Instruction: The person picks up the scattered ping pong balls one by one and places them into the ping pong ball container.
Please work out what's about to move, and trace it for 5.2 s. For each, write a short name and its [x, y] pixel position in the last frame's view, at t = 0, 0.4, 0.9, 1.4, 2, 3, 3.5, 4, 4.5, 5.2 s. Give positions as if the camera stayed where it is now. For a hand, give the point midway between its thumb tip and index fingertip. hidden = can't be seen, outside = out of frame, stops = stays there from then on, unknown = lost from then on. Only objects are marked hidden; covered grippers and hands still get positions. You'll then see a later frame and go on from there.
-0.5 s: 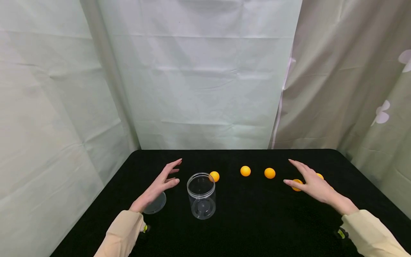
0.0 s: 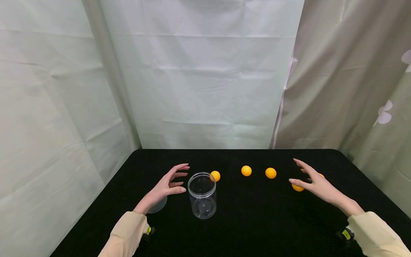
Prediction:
clear plastic jar: [203, 196] [203, 196] [203, 196] [203, 196] [203, 195] [204, 195] [207, 195] [212, 196] [216, 195] [223, 195]
left hand: [179, 174] [183, 179] [186, 180] [187, 181] [189, 182] [192, 184] [195, 185] [200, 185] [205, 184] [212, 184]
right hand: [288, 169] [292, 169] [296, 171] [301, 174] [311, 176] [318, 180] [319, 183] [321, 185] [319, 188] [318, 191]

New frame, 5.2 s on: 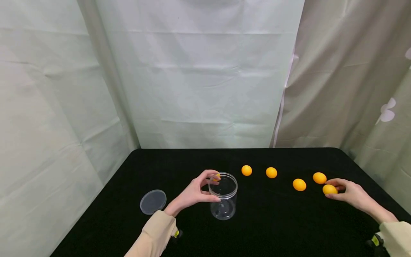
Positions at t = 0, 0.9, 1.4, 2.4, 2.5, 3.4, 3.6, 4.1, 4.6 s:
orange ping pong ball: [330, 191] [330, 189] [325, 186] [309, 181] [307, 181] [294, 177] [291, 176] [284, 175] [279, 174]
right hand: [320, 191] [320, 188] [315, 185] [300, 179] [298, 179] [285, 177] [283, 176] [276, 174] [270, 173]

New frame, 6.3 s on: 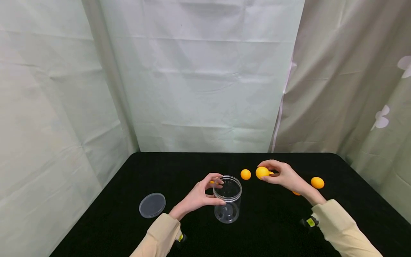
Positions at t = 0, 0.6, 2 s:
orange ping pong ball: [262, 173] [255, 173] [235, 179]
right hand: [255, 173] [247, 173] [227, 180]

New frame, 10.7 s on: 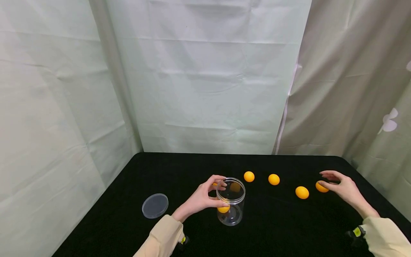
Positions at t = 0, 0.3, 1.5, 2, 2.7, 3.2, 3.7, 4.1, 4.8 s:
orange ping pong ball: [322, 186] [322, 186] [322, 186] [321, 186] [321, 184] [320, 184] [316, 181] [311, 178] [305, 176]
right hand: [315, 178] [315, 179] [314, 183] [313, 184] [313, 183] [312, 182] [308, 179] [303, 176] [298, 173]

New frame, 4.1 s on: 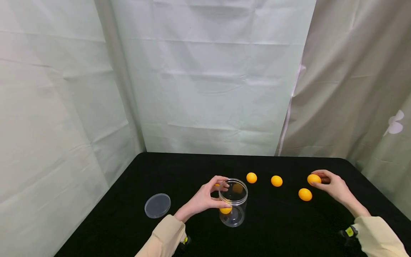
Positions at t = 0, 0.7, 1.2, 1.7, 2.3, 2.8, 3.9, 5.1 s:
orange ping pong ball: [314, 180] [308, 178] [304, 176] [301, 176] [297, 175] [291, 174] [283, 172] [275, 172]
right hand: [306, 178] [301, 175] [297, 174] [294, 174] [290, 173] [284, 172] [275, 171] [268, 171]

